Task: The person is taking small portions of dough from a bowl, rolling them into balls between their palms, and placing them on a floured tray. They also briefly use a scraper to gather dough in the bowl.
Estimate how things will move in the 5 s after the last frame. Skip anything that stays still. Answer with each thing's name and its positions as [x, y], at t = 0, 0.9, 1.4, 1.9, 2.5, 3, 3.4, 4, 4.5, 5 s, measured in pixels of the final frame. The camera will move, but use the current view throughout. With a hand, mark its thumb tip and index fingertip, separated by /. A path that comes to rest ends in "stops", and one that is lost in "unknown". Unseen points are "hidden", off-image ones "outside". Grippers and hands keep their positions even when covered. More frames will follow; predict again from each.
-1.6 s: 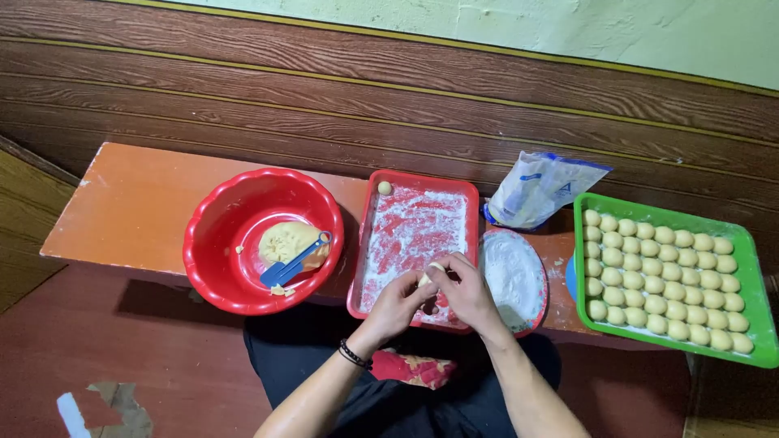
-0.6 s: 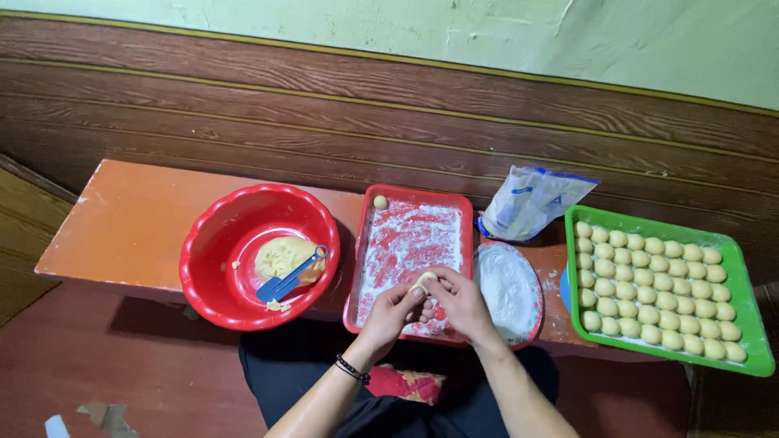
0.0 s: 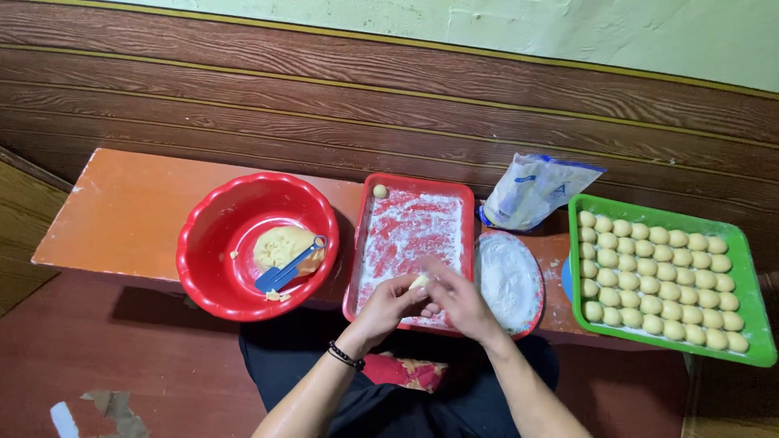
left hand: [433, 286]/[436, 288] [425, 283]/[434, 297] [431, 281]/[437, 289] [424, 285]/[431, 294] [423, 284]/[430, 287] [420, 281]/[425, 282] [429, 289]/[433, 291] [415, 279]/[423, 283] [430, 281]/[438, 284] [407, 275]/[420, 265]
right hand: [430, 280]/[420, 256] [427, 277]/[422, 266] [426, 268]/[424, 260] [431, 264]/[427, 261] [438, 276]/[438, 243] [422, 278]/[413, 269] [429, 265]/[423, 260] [424, 298]/[414, 268] [434, 268]/[427, 264] [424, 283]/[427, 252]

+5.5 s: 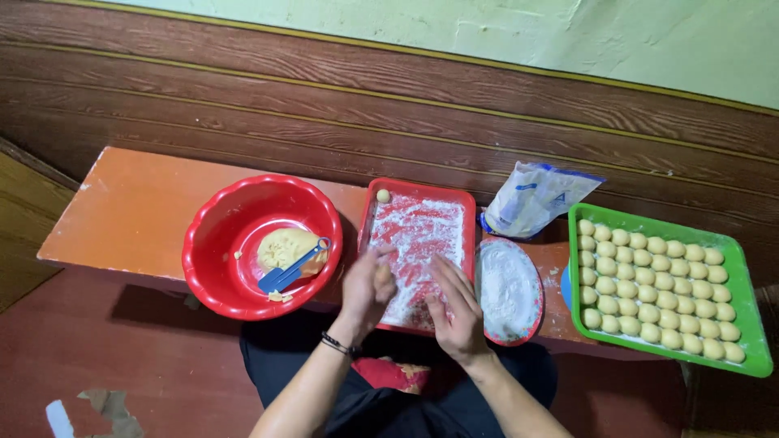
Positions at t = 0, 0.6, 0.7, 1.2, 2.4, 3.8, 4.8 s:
left hand: [373, 247]/[396, 249] [401, 275]/[441, 260] [423, 315]/[430, 306] [393, 262]/[444, 255] [387, 267]/[443, 266] [428, 292]/[449, 296] [403, 264]/[437, 258]
right hand: [431, 295]/[430, 266] [386, 340]/[386, 270] [403, 311]/[403, 250] [377, 336]/[383, 277] [413, 302]/[424, 237] [414, 294]/[428, 231] [392, 318]/[393, 263]

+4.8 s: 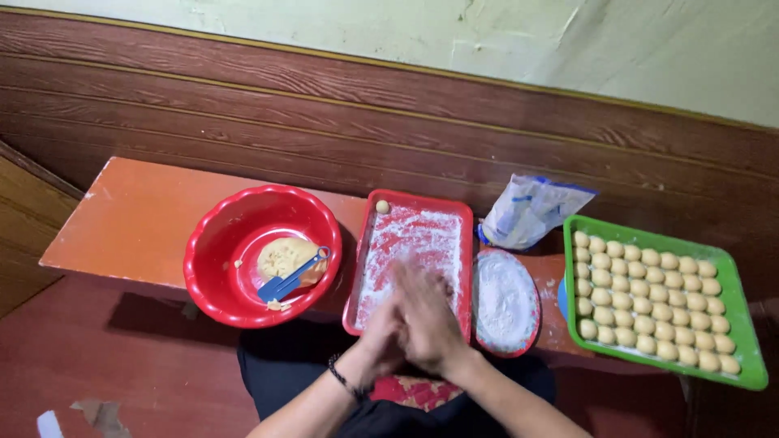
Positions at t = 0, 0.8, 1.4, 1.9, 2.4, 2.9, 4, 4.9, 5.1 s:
left hand: [403, 270]/[435, 265] [415, 291]/[430, 286] [432, 313]/[462, 308] [398, 269]/[404, 269] [401, 259]/[435, 253] [394, 259]/[436, 255] [421, 284]/[435, 289] [412, 298]/[423, 285] [401, 263]/[432, 256]
right hand: [391, 322]/[392, 268] [402, 306]/[407, 254] [402, 313]/[401, 250] [383, 318]/[390, 254] [423, 283]/[427, 228] [393, 313]/[402, 254] [409, 285]/[414, 239] [408, 284]/[418, 234] [397, 300]/[402, 251]

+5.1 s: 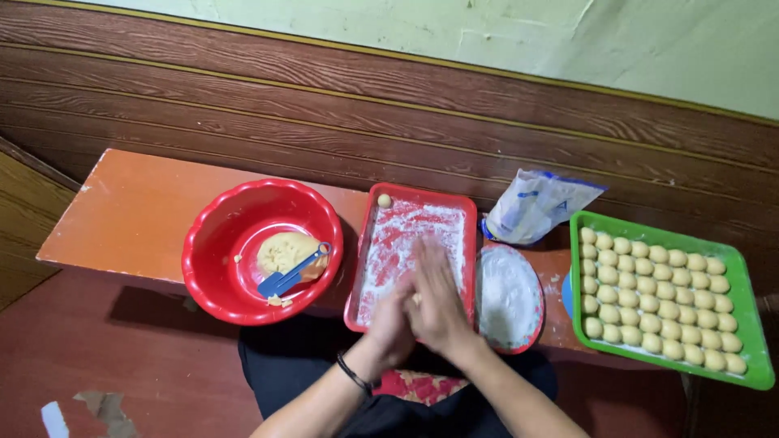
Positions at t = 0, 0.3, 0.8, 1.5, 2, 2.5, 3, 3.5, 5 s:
small dough ball: [416, 299] hidden hidden hidden [418, 280] [415, 283] [411, 285] [408, 288] [398, 200]
left hand: [403, 263]/[434, 255] [416, 258]/[436, 260] [398, 257]/[441, 250] [399, 259]/[442, 253] [411, 262]/[438, 262] [411, 297]/[421, 280] [391, 310]/[380, 264] [409, 255]/[423, 244] [397, 294]/[402, 293]
right hand: [398, 302]/[403, 250] [398, 293]/[405, 239] [384, 324]/[388, 261] [401, 305]/[411, 245] [467, 245]/[466, 196] [384, 346]/[381, 280] [400, 305]/[405, 252] [421, 292]/[420, 263] [395, 206]/[398, 194]

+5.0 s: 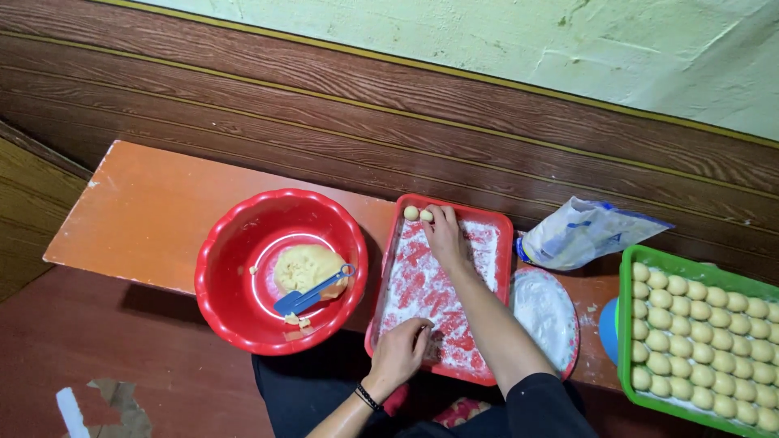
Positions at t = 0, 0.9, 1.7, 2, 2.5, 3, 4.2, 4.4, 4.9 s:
blue dough scraper: [304, 297] [300, 302] [305, 268] [301, 261] [292, 269] [284, 279] [294, 295] stops
small piece of dough: hidden hidden hidden hidden [288, 271] [277, 269] [304, 299] [322, 307] [243, 294]
left hand: [425, 331]/[430, 328] [406, 366]/[407, 362] [306, 290]/[284, 262] [301, 281]/[292, 262] [290, 279]/[285, 263] [278, 278]/[272, 267] [314, 302]/[311, 279] [335, 312]/[332, 287] [274, 291]/[268, 273]
right hand: [423, 222]/[427, 210] [330, 298]/[333, 286] [331, 282]/[330, 273] [314, 275]/[311, 260] [306, 279]/[303, 279] [296, 294]/[296, 293] [316, 309]/[309, 296] [337, 315]/[327, 302] [341, 274]/[333, 268]

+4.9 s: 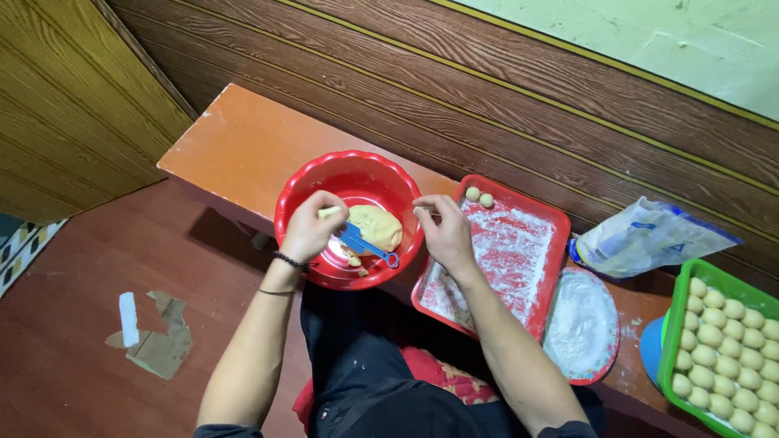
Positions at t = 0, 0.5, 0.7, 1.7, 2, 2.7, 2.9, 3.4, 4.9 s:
small piece of dough: [329, 213] [415, 232] [487, 251] [537, 296] [537, 311] [533, 291] [541, 302] [535, 292] [516, 299]
left hand: [355, 216]/[351, 202] [436, 231]/[439, 217] [498, 251]/[508, 250] [549, 313]/[549, 287] [546, 299]/[553, 316] [539, 301]/[536, 315] [528, 304]/[528, 324] [533, 304]/[532, 322] [519, 306]/[511, 305]
right hand: [414, 214]/[409, 208] [453, 243]/[453, 222] [499, 276]/[514, 246] [549, 293]/[552, 284] [549, 296]/[535, 281] [533, 294]/[523, 282] [540, 299]/[522, 286] [528, 291]/[531, 293] [517, 300]/[512, 283]

